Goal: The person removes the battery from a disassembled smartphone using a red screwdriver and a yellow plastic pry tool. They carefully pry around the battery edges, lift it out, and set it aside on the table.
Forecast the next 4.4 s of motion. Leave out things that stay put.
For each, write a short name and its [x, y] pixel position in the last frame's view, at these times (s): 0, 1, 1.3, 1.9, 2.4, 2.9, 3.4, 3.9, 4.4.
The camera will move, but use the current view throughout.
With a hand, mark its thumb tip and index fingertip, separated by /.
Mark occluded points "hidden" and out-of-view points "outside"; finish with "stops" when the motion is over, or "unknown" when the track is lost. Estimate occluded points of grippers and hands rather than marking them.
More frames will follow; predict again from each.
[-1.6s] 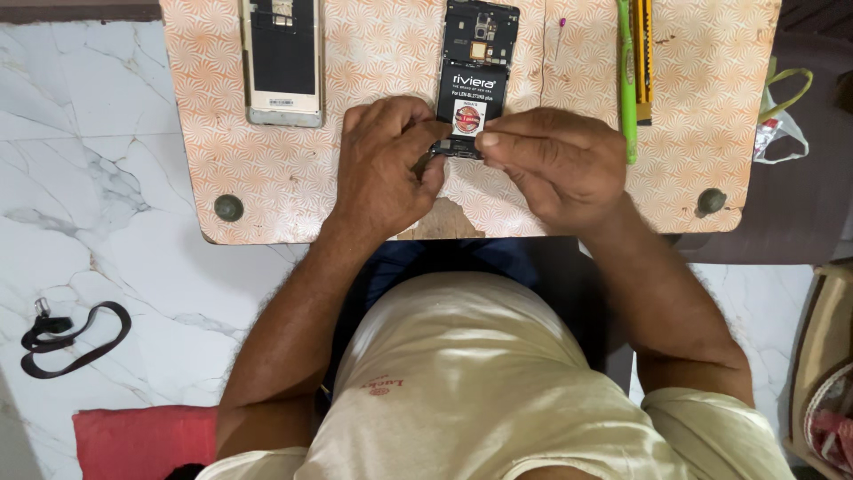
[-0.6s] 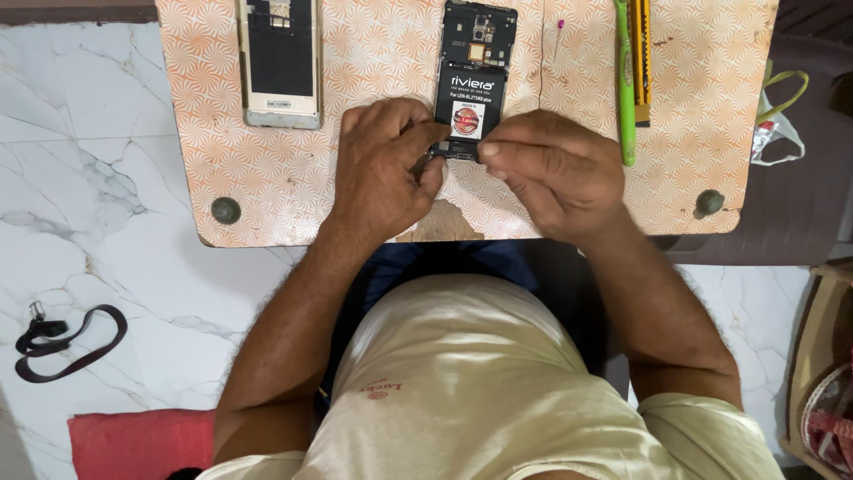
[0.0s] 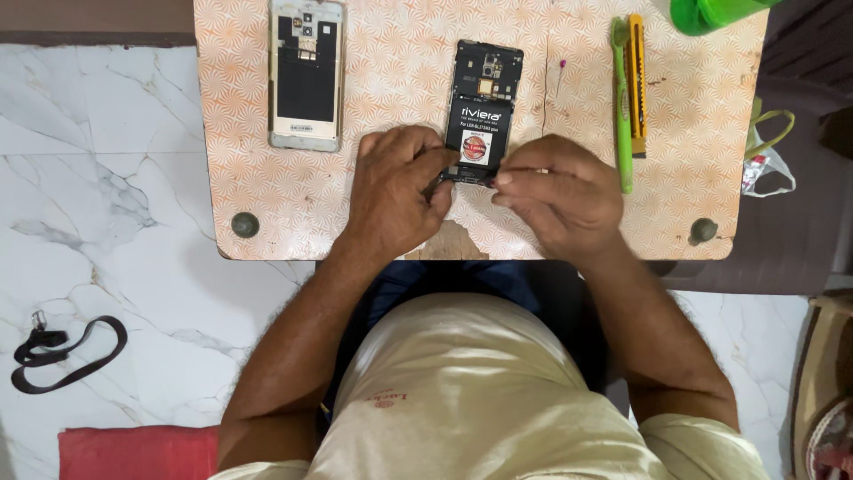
red precision screwdriver: [498, 183] [494, 181] [495, 181] hidden hidden [502, 172] stops
right hand: [497, 189]/[498, 175] [496, 184]/[496, 170] [494, 183]/[488, 173] [490, 191]/[489, 181] [493, 183]/[491, 170] [510, 175]/[510, 160] [512, 174]/[525, 151] [504, 172]/[515, 148] [498, 177]/[519, 156]

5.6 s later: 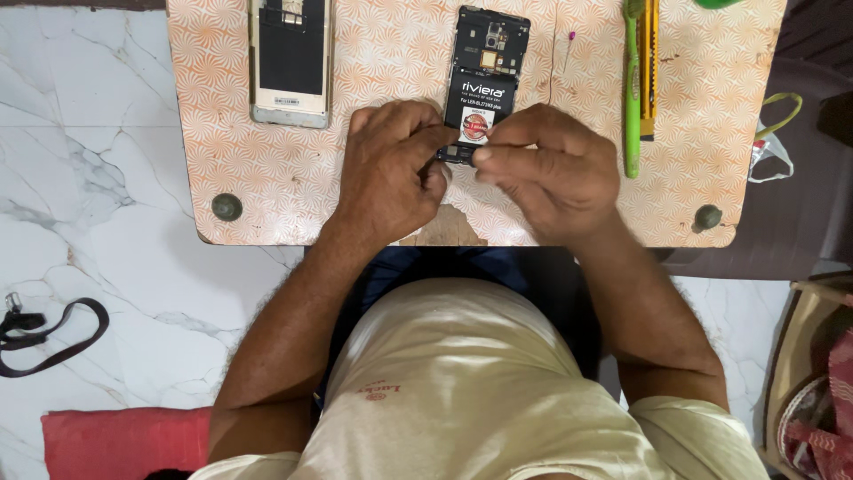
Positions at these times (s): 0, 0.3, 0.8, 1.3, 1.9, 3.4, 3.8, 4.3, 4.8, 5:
red precision screwdriver: hidden hidden [483, 156] hidden hidden [484, 160] [503, 144] [493, 137] [489, 136] [488, 142]
right hand: [479, 174]/[478, 156] [485, 162]/[482, 149] [486, 156]/[484, 138] [482, 165]/[478, 152] [475, 170]/[476, 149] [479, 166]/[482, 143] [501, 150]/[509, 119] [479, 145]/[497, 113] [476, 146]/[494, 117] [477, 150]/[494, 123]

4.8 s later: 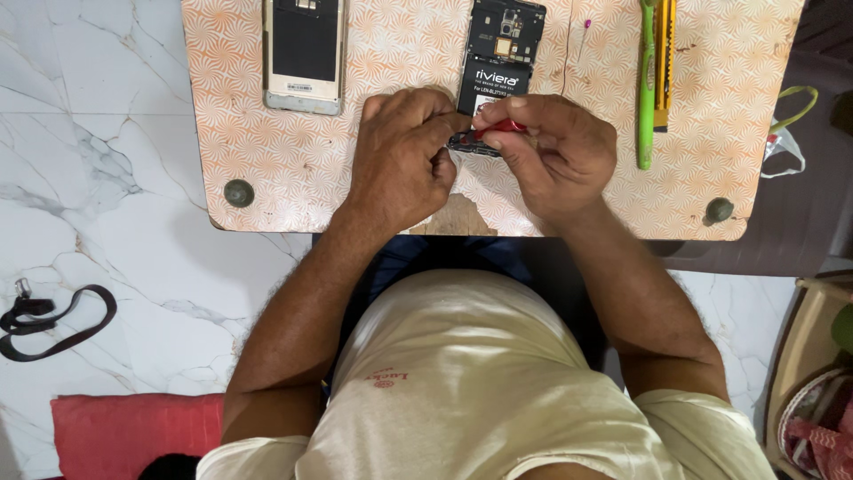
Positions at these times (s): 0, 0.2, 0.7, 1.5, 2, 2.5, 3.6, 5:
red precision screwdriver: [505, 127] [504, 133] [499, 140] [505, 139] [504, 136] hidden hidden [480, 146]
right hand: [491, 136]/[511, 107] [492, 140]/[511, 113] [487, 147]/[511, 119] [493, 144]/[517, 121] [493, 143]/[518, 119] [454, 170]/[465, 143] [464, 158]/[462, 138] [487, 150]/[483, 135]

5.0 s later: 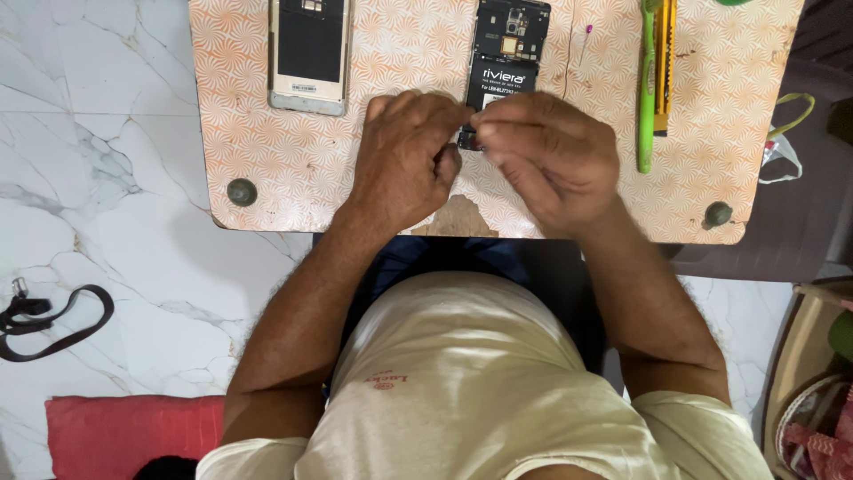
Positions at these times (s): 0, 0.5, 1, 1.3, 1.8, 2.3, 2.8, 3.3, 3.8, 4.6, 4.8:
red precision screwdriver: [481, 144] [478, 143] [482, 145] [485, 147] [489, 149] [487, 146] [484, 145] [502, 141] [516, 130] [515, 123] [513, 124]
right hand: [488, 148]/[484, 133] [488, 145]/[484, 127] [485, 151]/[478, 135] [488, 153]/[482, 139] [491, 153]/[488, 133] [491, 157]/[491, 137] [495, 154]/[491, 134] [494, 151]/[500, 122] [516, 138]/[525, 105] stops

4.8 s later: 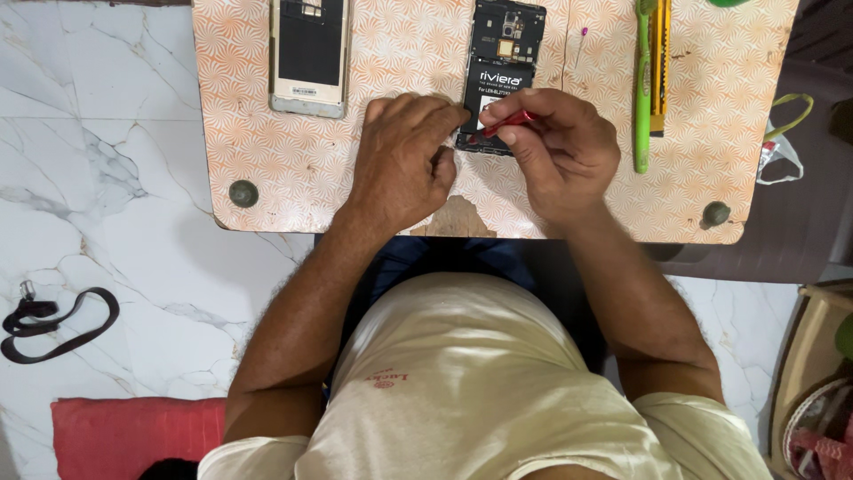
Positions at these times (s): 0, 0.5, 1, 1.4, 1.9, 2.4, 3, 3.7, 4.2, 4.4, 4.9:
red precision screwdriver: [510, 121] [513, 120] [516, 119] [537, 108] [537, 110] [545, 100] [544, 117] [555, 109] [563, 113] [552, 122] [539, 124]
left hand: [441, 155]/[463, 110] [441, 155]/[462, 114] [448, 158]/[457, 128] [457, 154]/[466, 144] [452, 143]/[453, 146] [444, 138]/[453, 142] [430, 133]/[445, 125] [286, 58]/[303, 60] [402, 120]/[406, 95] [465, 155]/[474, 112] [466, 152]/[477, 122]
right hand: [508, 132]/[525, 97] [511, 128]/[530, 94] [516, 128]/[537, 93] [552, 109]/[583, 80] [548, 108]/[582, 74] [545, 95]/[573, 62] [545, 97]/[576, 68] [567, 100]/[599, 75] [575, 98]/[612, 66] [561, 113]/[596, 87] [543, 122]/[578, 93]

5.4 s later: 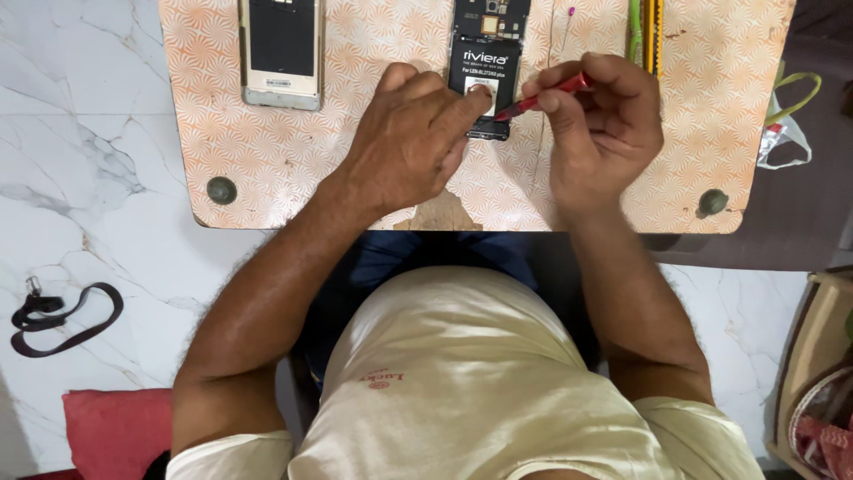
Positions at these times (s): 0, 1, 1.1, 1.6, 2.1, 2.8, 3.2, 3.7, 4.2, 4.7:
black opened smartphone with battery: [485, 59] [497, 54] [499, 53] [506, 56] [510, 56] [490, 63] [486, 62] [483, 67] [475, 62] [480, 59]
red precision screwdriver: [540, 97] [503, 113] [503, 116] [503, 120] [507, 120] [522, 104] [557, 91] [550, 110] [587, 95] [551, 77]
left hand: [462, 132]/[485, 99] [476, 123]/[495, 77] [472, 118]/[489, 73] [475, 115]/[488, 83] [449, 113]/[475, 76] [450, 138]/[467, 102] [452, 122]/[459, 76] [451, 138]/[463, 77] [447, 149]/[457, 80] [442, 151]/[462, 82]
right hand: [550, 92]/[586, 69] [497, 72]/[510, 29] [492, 74]/[507, 29] [487, 76]/[495, 31] [487, 74]/[502, 30] [516, 58]/[536, 8] [571, 60]/[613, 28] [521, 103]/[567, 47] [584, 85]/[633, 47] [539, 78]/[546, 45]

